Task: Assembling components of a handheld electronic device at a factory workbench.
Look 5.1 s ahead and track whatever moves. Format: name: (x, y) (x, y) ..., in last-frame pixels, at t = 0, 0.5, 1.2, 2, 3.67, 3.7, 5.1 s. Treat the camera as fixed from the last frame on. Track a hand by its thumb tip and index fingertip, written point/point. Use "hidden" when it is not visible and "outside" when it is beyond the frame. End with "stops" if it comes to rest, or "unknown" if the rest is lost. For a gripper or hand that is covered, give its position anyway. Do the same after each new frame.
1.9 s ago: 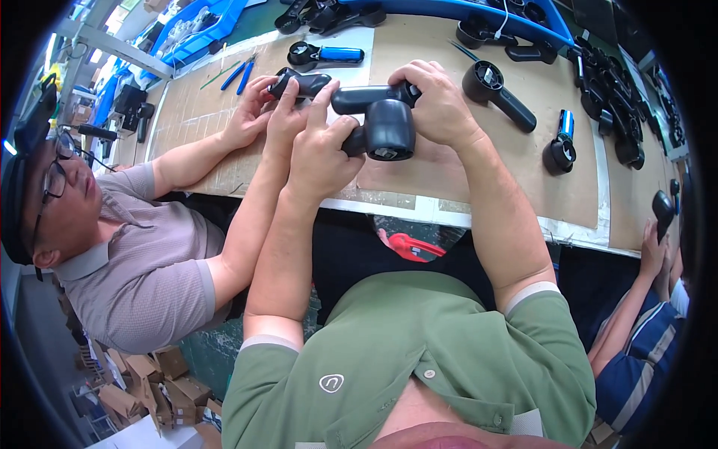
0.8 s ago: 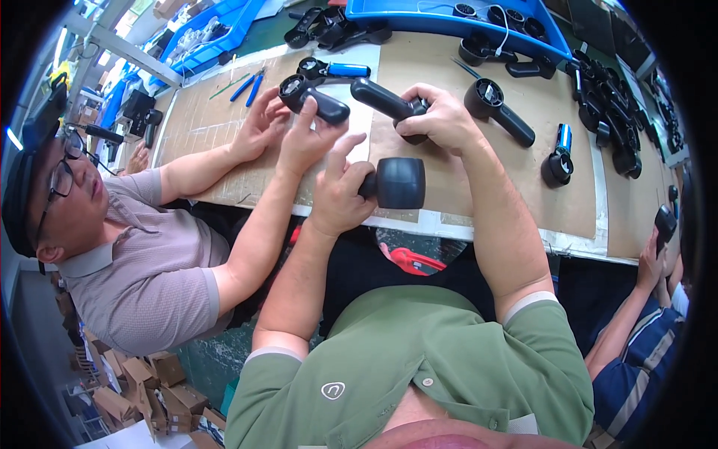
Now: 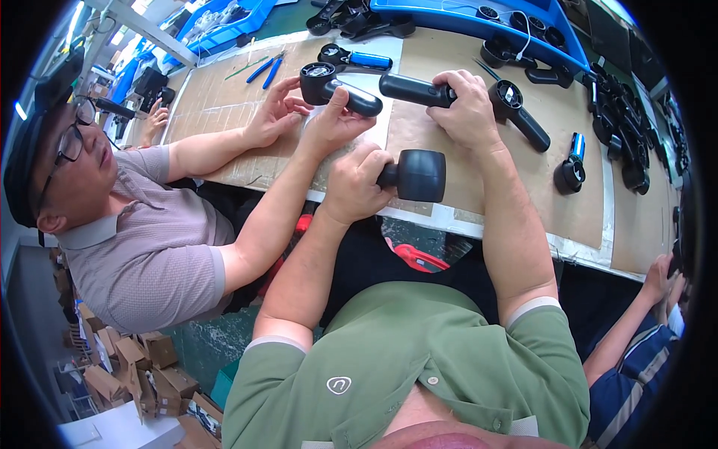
black handheld fan: (413, 176) (409, 173) (409, 172) (412, 172) (389, 133) (388, 134) (441, 158)
black handheld fan: (422, 92) (420, 96) (419, 95) (418, 97) (407, 88) (407, 89) (232, 59)
left hand: (389, 176)/(389, 163) (389, 176)/(390, 164) (386, 175)/(389, 164) (388, 175)/(389, 163) (397, 139)/(407, 137) (395, 139)/(405, 137) (446, 206)/(436, 169)
right hand: (435, 106)/(436, 85) (440, 107)/(436, 79) (433, 106)/(437, 68) (431, 108)/(439, 70) (420, 99)/(426, 69) (420, 99)/(425, 69) (422, 97)/(430, 65)

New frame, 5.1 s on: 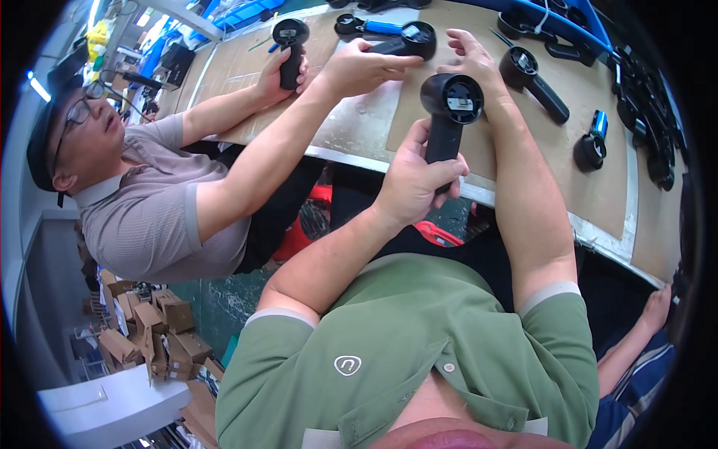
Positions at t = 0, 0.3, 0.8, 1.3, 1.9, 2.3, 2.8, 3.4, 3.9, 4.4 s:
black handheld fan: (449, 118) (418, 61) (442, 54) (438, 55) (413, 54) (417, 60) (430, 60) (412, 54) (419, 61) (426, 67)
left hand: (454, 166)/(445, 129) (444, 112)/(427, 79) (447, 93)/(441, 64) (426, 75)/(415, 45) (392, 64)/(382, 49) (380, 58)/(378, 63) (417, 86)/(403, 77) (409, 85)/(396, 76) (419, 90)/(407, 67) (420, 88)/(408, 67)
right hand: (437, 64)/(445, 34) (450, 36)/(448, 27) (447, 37)/(444, 31) (451, 35)/(452, 39) (430, 58)/(437, 52) (422, 67)/(434, 55) (430, 58)/(443, 43) (415, 66)/(420, 32) (432, 46)/(427, 24) (434, 43)/(431, 34)

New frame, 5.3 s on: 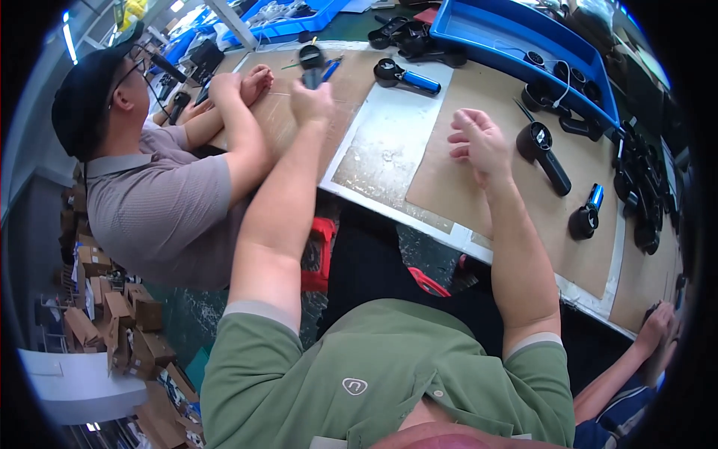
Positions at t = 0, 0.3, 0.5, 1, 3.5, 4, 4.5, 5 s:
black handheld fan: (312, 67) (280, 75) (283, 76) (279, 71) hidden hidden hidden (253, 76)
left hand: (323, 86)/(306, 82) (287, 88)/(275, 88) (284, 92)/(273, 93) (279, 85)/(272, 83) unknown
right hand: (460, 110)/(455, 114) (439, 133)/(440, 134) (441, 139)/(442, 136) (440, 145)/(440, 141) unknown

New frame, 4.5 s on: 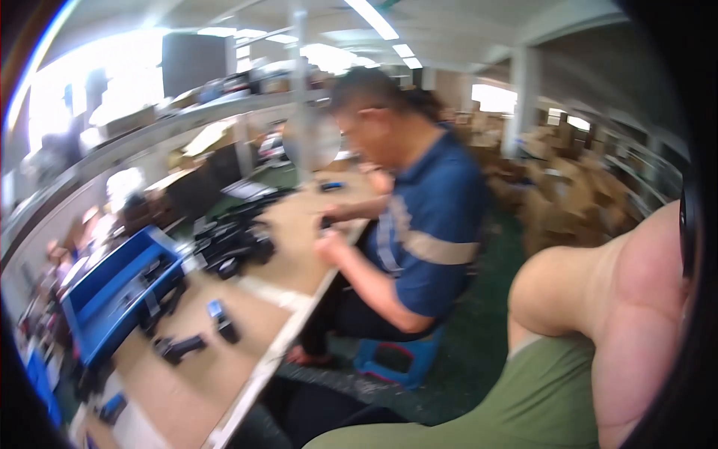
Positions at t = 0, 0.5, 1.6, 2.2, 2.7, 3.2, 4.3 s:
dark thermos bottle: (95, 99) (95, 99) (95, 99) hidden hidden hidden (147, 315)
right hand: (576, 295)/(605, 242) (189, 251)/(195, 209) (152, 322)/(146, 320) unknown

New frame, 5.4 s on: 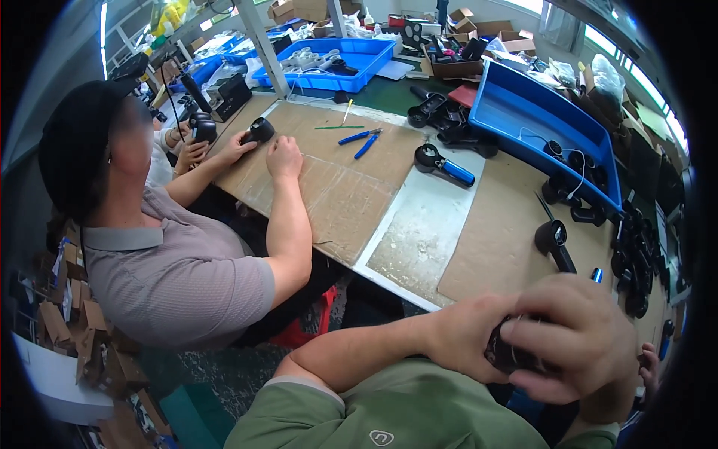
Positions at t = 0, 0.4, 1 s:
dark thermos bottle: (523, 342) (508, 355) (568, 333)
left hand: (505, 370)/(539, 318) (493, 360)/(519, 295) (483, 359)/(505, 306)
right hand: (504, 377)/(511, 323) (516, 371)/(528, 307) (523, 355)/(529, 313)

